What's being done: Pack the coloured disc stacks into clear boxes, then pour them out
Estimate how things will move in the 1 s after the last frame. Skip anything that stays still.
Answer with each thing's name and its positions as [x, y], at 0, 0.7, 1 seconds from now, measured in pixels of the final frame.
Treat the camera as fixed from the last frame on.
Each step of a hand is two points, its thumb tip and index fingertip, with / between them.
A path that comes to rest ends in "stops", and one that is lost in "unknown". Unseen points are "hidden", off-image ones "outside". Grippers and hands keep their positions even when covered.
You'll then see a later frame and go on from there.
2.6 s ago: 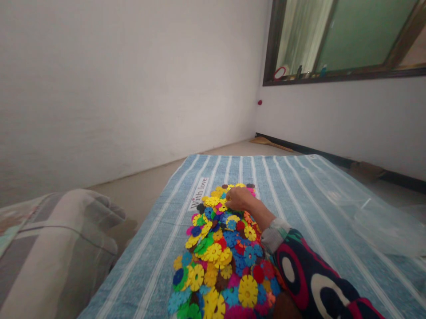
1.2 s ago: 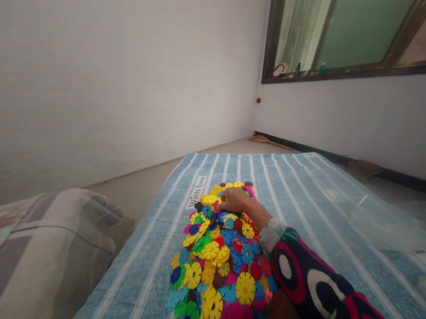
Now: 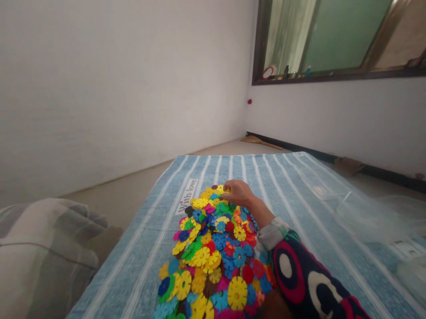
yellow flower-shaped disc: [224, 192] [264, 201] [263, 202]
left hand: [317, 305]/[317, 289] outside outside
right hand: [226, 195]/[225, 192] [271, 205]/[262, 192] [268, 205]/[258, 202]

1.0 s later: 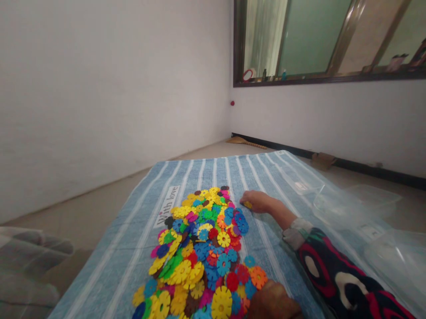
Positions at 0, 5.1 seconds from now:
yellow flower-shaped disc: [248, 205] [263, 177]
right hand: [253, 207]/[243, 205] [264, 179]/[264, 177]

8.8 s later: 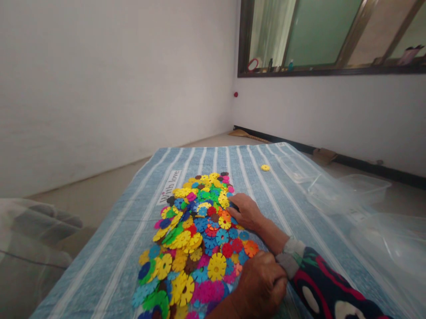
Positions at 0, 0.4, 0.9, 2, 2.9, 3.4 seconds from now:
yellow flower-shaped disc: [224, 202] [224, 202] [224, 202] [225, 202] [223, 200] [248, 181]
right hand: [228, 209]/[228, 205] [225, 206]/[228, 205] [226, 206]/[229, 205] [223, 205]/[231, 203] [223, 201]/[228, 199] [247, 181]/[251, 183]

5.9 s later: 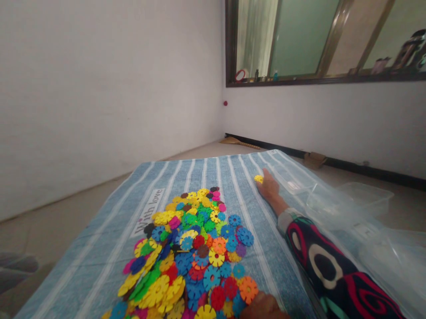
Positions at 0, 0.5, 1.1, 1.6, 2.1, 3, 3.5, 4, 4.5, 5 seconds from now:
right hand: [258, 181]/[264, 170] [258, 180]/[264, 169] [261, 189]/[264, 179] [234, 230]/[232, 229] [234, 261]/[231, 249] [238, 245]/[233, 231] [238, 258]/[232, 245] [239, 255]/[233, 247] [235, 254]/[231, 247] [236, 202]/[237, 176]

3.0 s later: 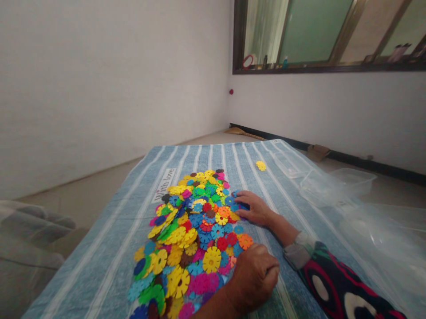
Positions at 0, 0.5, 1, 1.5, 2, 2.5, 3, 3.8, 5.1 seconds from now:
left hand: [274, 269]/[274, 280] [274, 269]/[273, 280] [275, 269]/[276, 278] [249, 236]/[253, 218] [238, 228]/[240, 205] [238, 228]/[239, 206] [239, 228]/[240, 206] [240, 232]/[244, 209] [234, 217]/[230, 195]
right hand: [236, 214]/[233, 203] [236, 222]/[232, 213] [237, 220]/[232, 215] [234, 220]/[231, 215] [236, 177]/[238, 156] [239, 174]/[237, 178] [249, 173]/[246, 173] [257, 169]/[246, 163] [249, 178]/[243, 181]

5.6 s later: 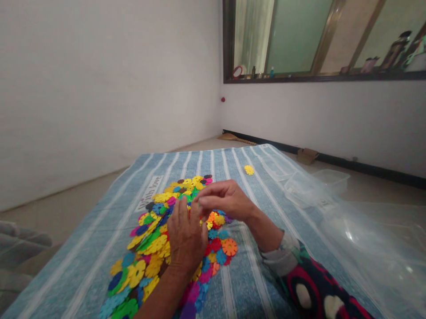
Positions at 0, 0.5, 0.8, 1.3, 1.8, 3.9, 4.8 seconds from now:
dark yellow flower-shaped disc: hidden [220, 219] [219, 218] [219, 214] [216, 214] stops
left hand: [203, 220]/[197, 198] [201, 222]/[198, 213] [202, 223]/[201, 216] [204, 224]/[202, 218] [204, 224]/[203, 217] [208, 227]/[206, 221] [205, 226]/[206, 224]
right hand: [199, 209]/[195, 213] [224, 216]/[217, 208] [223, 225]/[215, 214] [223, 216]/[221, 213] [216, 214]/[213, 210] [215, 220]/[206, 218] [220, 218]/[211, 220]

